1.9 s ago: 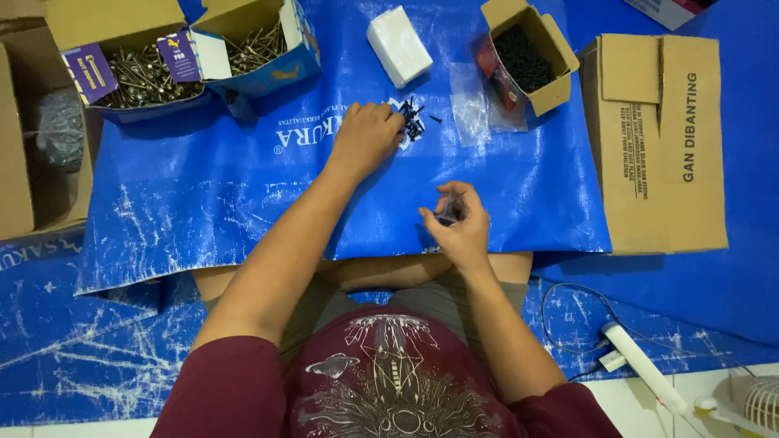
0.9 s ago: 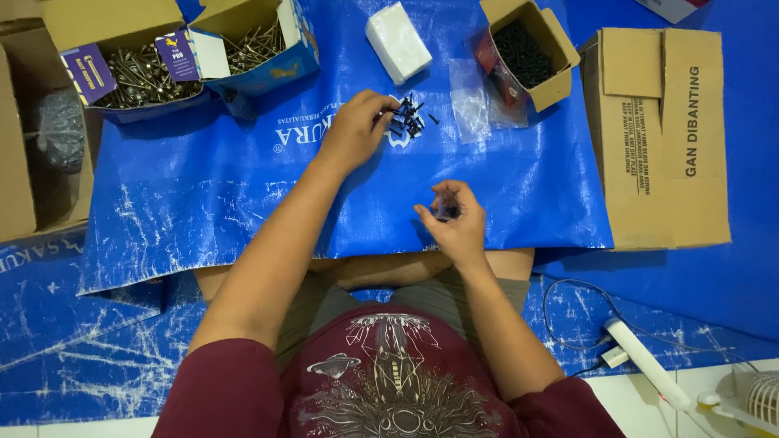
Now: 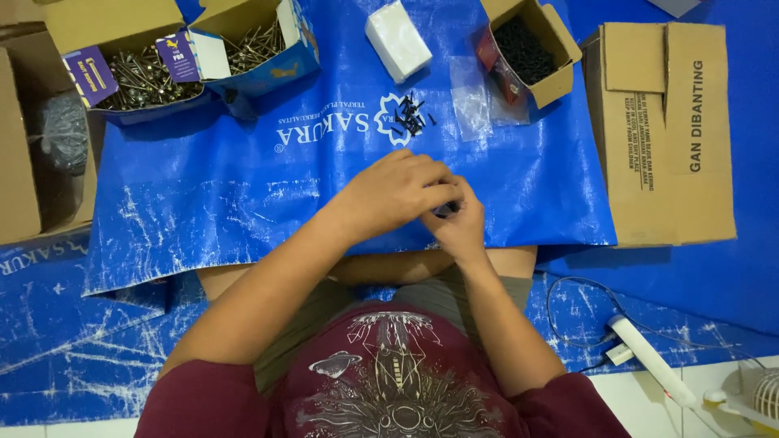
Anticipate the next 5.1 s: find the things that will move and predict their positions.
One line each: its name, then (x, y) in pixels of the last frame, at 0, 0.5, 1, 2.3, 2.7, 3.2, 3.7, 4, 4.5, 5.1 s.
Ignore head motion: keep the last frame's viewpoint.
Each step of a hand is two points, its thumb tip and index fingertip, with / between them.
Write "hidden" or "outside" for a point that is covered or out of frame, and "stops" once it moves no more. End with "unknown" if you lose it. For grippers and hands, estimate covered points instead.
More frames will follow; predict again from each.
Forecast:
small clear plastic bag: (446, 209) (443, 211) (439, 215) (419, 203) (399, 205) (367, 224) (355, 236) (352, 237) (348, 238) (346, 224)
left hand: (437, 193)/(453, 193) (440, 193)/(461, 193) (445, 200)/(455, 195) (403, 205)/(404, 182) (402, 211)/(401, 205) (387, 222)/(385, 209) (382, 238)/(380, 227) (374, 242)/(369, 227) (371, 245)/(366, 228) (370, 227)/(363, 208)
right hand: (413, 199)/(432, 187) (411, 201)/(429, 191) (406, 207)/(421, 207) (412, 220)/(426, 180) (392, 231)/(417, 183) (366, 226)/(369, 218) (383, 159)/(393, 133) (410, 133)/(392, 98) (410, 125)/(396, 112) (418, 115)/(413, 101)

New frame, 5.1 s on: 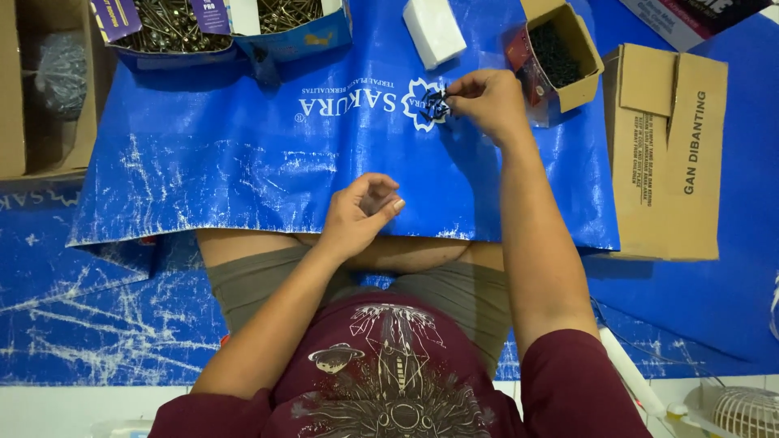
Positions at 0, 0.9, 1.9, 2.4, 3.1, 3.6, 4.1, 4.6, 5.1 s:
small clear plastic bag: (376, 201) (383, 190) (389, 185) (388, 187) (391, 186) (392, 194) (390, 195) (386, 197) (368, 204)
bunch of small black screws: (439, 101) (399, 150) (398, 163) (436, 102) stops
left hand: (400, 207)/(396, 187) (407, 197)/(400, 178) (411, 192)/(404, 176) (411, 195)/(405, 176) (411, 195)/(406, 176) (409, 205)/(408, 171) (402, 197)/(404, 173) (393, 201)/(401, 176) (394, 220)/(389, 210)
right hand: (454, 105)/(451, 90) (404, 158)/(412, 141) (403, 169)/(410, 158) (401, 181)/(405, 171) (404, 168)/(399, 166) (405, 196)/(399, 193) (401, 185)/(398, 174) (395, 192)/(382, 177) (383, 201)/(379, 181)

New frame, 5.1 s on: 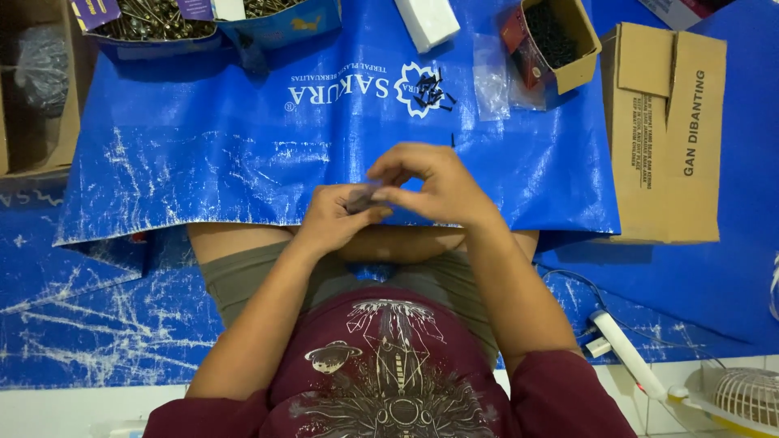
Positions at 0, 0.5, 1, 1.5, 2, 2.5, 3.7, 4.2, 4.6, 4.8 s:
small clear plastic bag: (362, 198) (342, 199) (355, 221) (364, 228) (362, 219) (365, 213) (369, 175) (362, 172) stops
bunch of small black screws: (428, 90) (428, 90) (424, 95) (413, 94) (415, 101) (418, 102) (366, 184) (368, 184) (359, 188) (356, 184)
left hand: (389, 215)/(383, 205) (364, 196)/(359, 172) (379, 232)/(377, 208) (388, 240)/(384, 220) (387, 226)/(381, 205) (389, 222)/(383, 196) (396, 184)/(381, 155) (388, 179)/(375, 154) stops
right hand: (377, 195)/(373, 175) (442, 131)/(446, 97) (423, 101)/(439, 59) (421, 97)/(410, 80) (431, 94)/(417, 80) (432, 88)/(421, 78) (388, 153)/(378, 143) (393, 151)/(375, 148) (382, 167)/(366, 163) (380, 169)/(366, 163)

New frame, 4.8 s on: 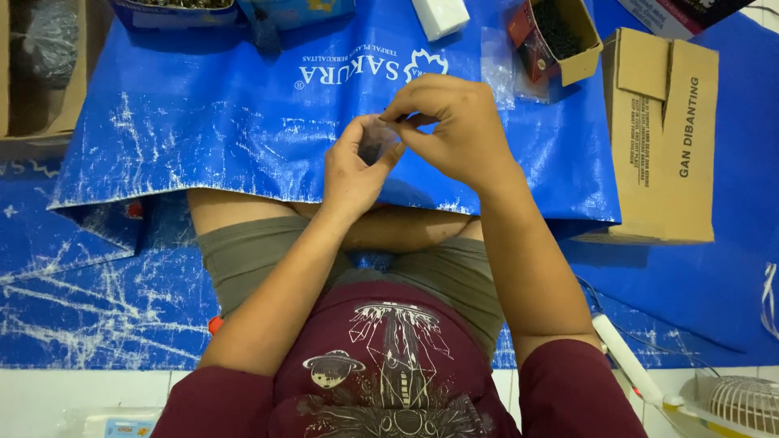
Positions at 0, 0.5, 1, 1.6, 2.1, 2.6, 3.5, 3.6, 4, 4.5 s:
small clear plastic bag: (377, 142) (377, 142) (377, 143) (379, 146) (378, 146) (378, 146) (396, 166) (402, 169) (442, 198) (484, 190)
bunch of small black screws: (385, 118) (391, 115) (397, 109) (396, 110) (395, 110) (395, 109) (438, 85) stops
left hand: (403, 148)/(390, 125) (403, 150)/(389, 124) (404, 150)/(392, 125) (405, 153)/(395, 129) (404, 155)/(394, 132) (402, 154)/(392, 128) (424, 169)/(419, 151) (424, 177)/(410, 122) (444, 200)/(432, 191) (501, 197)/(484, 182)
right hand: (399, 127)/(388, 118) (401, 125)/(399, 104) (401, 122)/(401, 100) (397, 124)/(397, 103) (393, 124)/(395, 104) (394, 122)/(399, 104) (396, 186)/(415, 131) (398, 187)/(415, 138) (413, 221)/(428, 178) (452, 195)/(468, 173)

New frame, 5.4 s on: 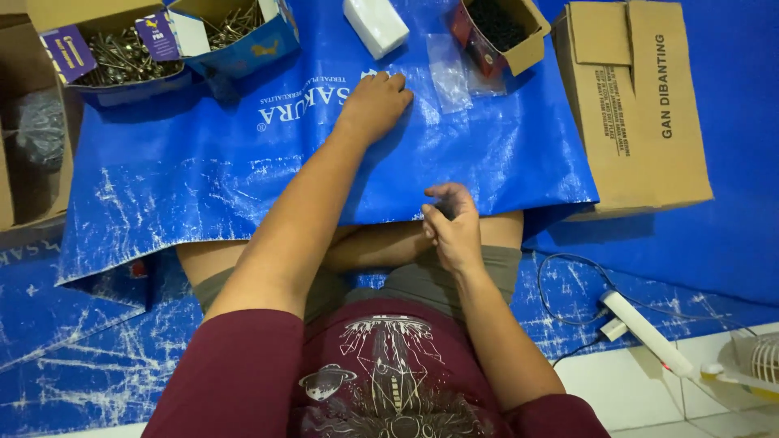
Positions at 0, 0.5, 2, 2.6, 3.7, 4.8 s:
small clear plastic bag: (446, 208) (440, 207) (435, 212) (427, 212) (425, 213) (412, 217)
bunch of small black screws: (382, 106) (376, 108) (390, 111) (433, 201) (431, 202) (373, 106)
left hand: (399, 103)/(401, 98) (376, 112)/(370, 97) (391, 120)/(397, 110) (434, 195)/(439, 189) (433, 190)/(437, 188) (418, 231)/(411, 221)
right hand: (426, 210)/(438, 191) (414, 213)/(428, 193) (411, 217)/(423, 197) (395, 218)/(412, 203) (399, 222)/(410, 199) (393, 228)/(404, 208)

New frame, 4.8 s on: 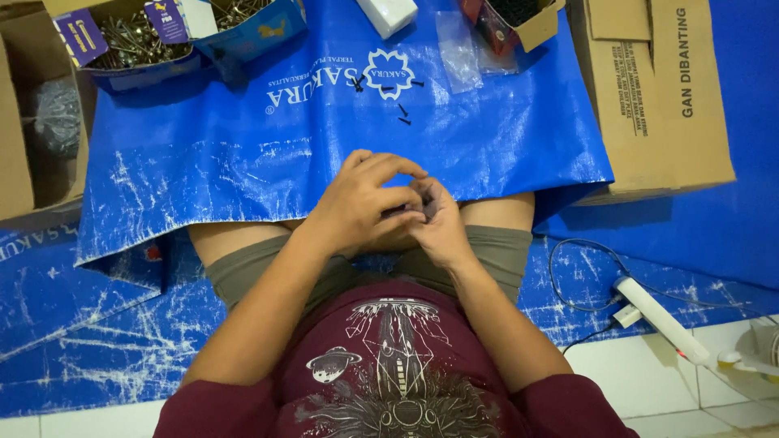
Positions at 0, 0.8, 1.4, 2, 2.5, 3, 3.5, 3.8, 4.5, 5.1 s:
small clear plastic bag: (416, 202) (358, 206) (303, 223) (317, 226) (322, 231) (325, 232) (326, 232) (325, 231) (324, 227) (323, 211)
bunch of small black screws: (381, 89) (381, 89) (381, 89) (360, 82) (377, 85) (386, 90) (391, 87) (394, 87) (394, 81) (341, 183)
left hand: (422, 216)/(414, 206) (379, 220)/(376, 199) (321, 219)/(308, 199) (337, 228)/(332, 207) (348, 235)/(339, 212) (352, 237)/(341, 217) (354, 240)/(341, 213) (354, 241)/(341, 211) (356, 237)/(342, 209) (350, 213)/(332, 195)
right hand: (397, 214)/(409, 193) (374, 229)/(383, 163) (402, 126)/(384, 89) (385, 105)/(353, 69) (380, 91)/(363, 86) (397, 93)/(375, 91) (398, 93)/(383, 87) (398, 97)/(388, 82) (393, 79)/(397, 52) (327, 194)/(323, 161)

